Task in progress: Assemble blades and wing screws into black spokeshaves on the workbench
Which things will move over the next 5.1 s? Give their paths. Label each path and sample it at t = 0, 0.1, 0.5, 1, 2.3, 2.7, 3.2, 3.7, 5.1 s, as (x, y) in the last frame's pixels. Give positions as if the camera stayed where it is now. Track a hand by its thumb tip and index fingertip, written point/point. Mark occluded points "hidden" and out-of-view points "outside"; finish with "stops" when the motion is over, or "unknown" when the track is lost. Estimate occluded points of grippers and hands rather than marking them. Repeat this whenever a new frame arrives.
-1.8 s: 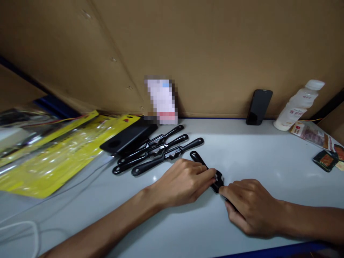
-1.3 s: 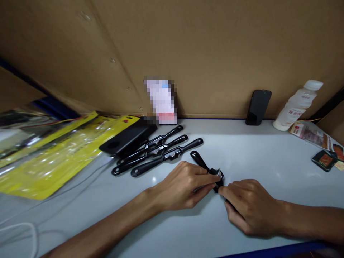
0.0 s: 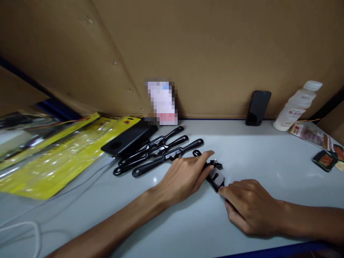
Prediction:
black spokeshave body: (215, 180) (215, 180) (216, 180) (213, 182) (216, 186) (216, 186) (214, 184) (218, 183) (234, 143)
slotted steel blade: (217, 177) (217, 177) (220, 174) (223, 167) stops
silver wing screw: (216, 159) (217, 159) (213, 138) stops
black spokeshave: (173, 154) (173, 154) (173, 154) (173, 154) (173, 154) (173, 154) (173, 154) (170, 156) (198, 178)
left hand: (209, 164)/(211, 159) (208, 167)/(212, 165) (210, 180)/(220, 176) (205, 166)/(213, 154) (216, 174)/(221, 159) (217, 178)/(223, 160) (207, 162)/(215, 143) (201, 152)/(205, 137) (196, 157)/(194, 162)
right hand: (229, 204)/(221, 200) (229, 204)/(221, 200) (229, 204)/(223, 203) (231, 204)/(222, 204) (229, 210)/(225, 210) (228, 209)/(224, 209) (229, 210)/(225, 211) (241, 214)/(231, 214) (226, 194)/(227, 191)

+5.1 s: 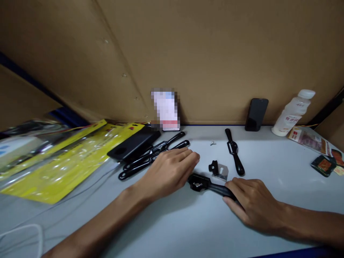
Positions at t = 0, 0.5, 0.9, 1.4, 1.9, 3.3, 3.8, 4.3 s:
black spokeshave: (199, 183) (206, 183) (206, 184) (204, 185) (204, 187) (215, 184) stops
black spokeshave: (159, 156) (159, 156) (159, 156) (159, 156) (160, 155) (159, 178) (160, 179) (155, 183)
black spokeshave: (160, 148) (160, 148) (160, 148) (160, 148) (160, 146) (174, 168) stops
left hand: (197, 162)/(195, 167) (206, 176)/(192, 182) (206, 176)/(193, 182) (203, 170)/(192, 173) (173, 153)/(175, 141) (177, 151)/(178, 154) (178, 154)/(177, 154) (154, 170)/(163, 165)
right hand: (226, 199)/(228, 197) (226, 203)/(235, 205) (223, 216)/(229, 207) (228, 198)/(223, 188) (233, 192)/(222, 186) (231, 195)/(225, 187) stops

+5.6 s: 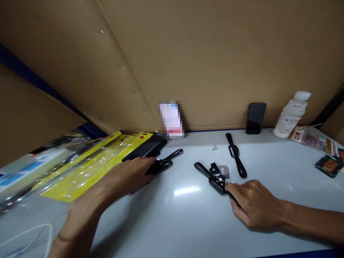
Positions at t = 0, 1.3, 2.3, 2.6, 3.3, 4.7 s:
black spokeshave: (158, 165) (165, 156) stops
left hand: (149, 173)/(153, 168) (222, 183)/(210, 186) (215, 177)/(205, 192) (207, 178)/(205, 187) unknown

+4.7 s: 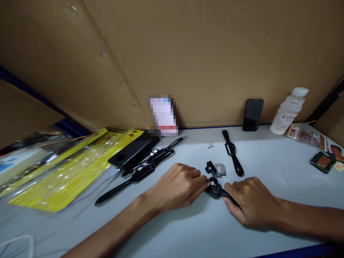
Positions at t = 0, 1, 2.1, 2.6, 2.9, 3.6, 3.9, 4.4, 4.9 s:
left hand: (210, 185)/(205, 188) (209, 187)/(222, 169) (212, 186)/(211, 186) (212, 185)/(219, 186) (213, 185)/(219, 184) (215, 188)/(217, 189) (210, 186)/(218, 190) (209, 187)/(221, 188) (208, 185)/(218, 187)

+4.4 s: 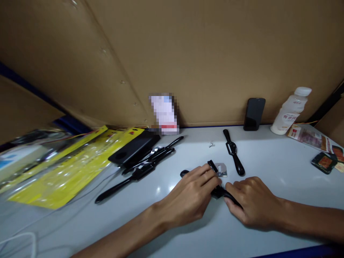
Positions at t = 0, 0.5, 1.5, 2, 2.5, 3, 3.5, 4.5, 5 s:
left hand: (211, 187)/(222, 188) (209, 184)/(219, 187) (210, 186)/(221, 189) (215, 187)/(216, 189) (216, 186)/(215, 189) (214, 187)/(211, 192) stops

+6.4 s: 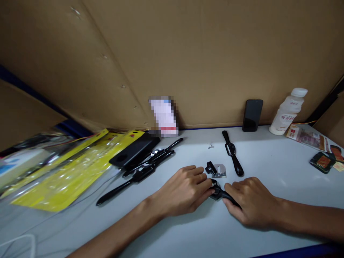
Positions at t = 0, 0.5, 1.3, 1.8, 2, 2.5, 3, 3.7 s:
left hand: (214, 188)/(203, 192) (213, 187)/(204, 195) (211, 188)/(215, 188) (217, 186)/(207, 188) (217, 180)/(206, 189) (211, 176)/(204, 186) (214, 188)/(211, 185) (210, 187)/(211, 196)

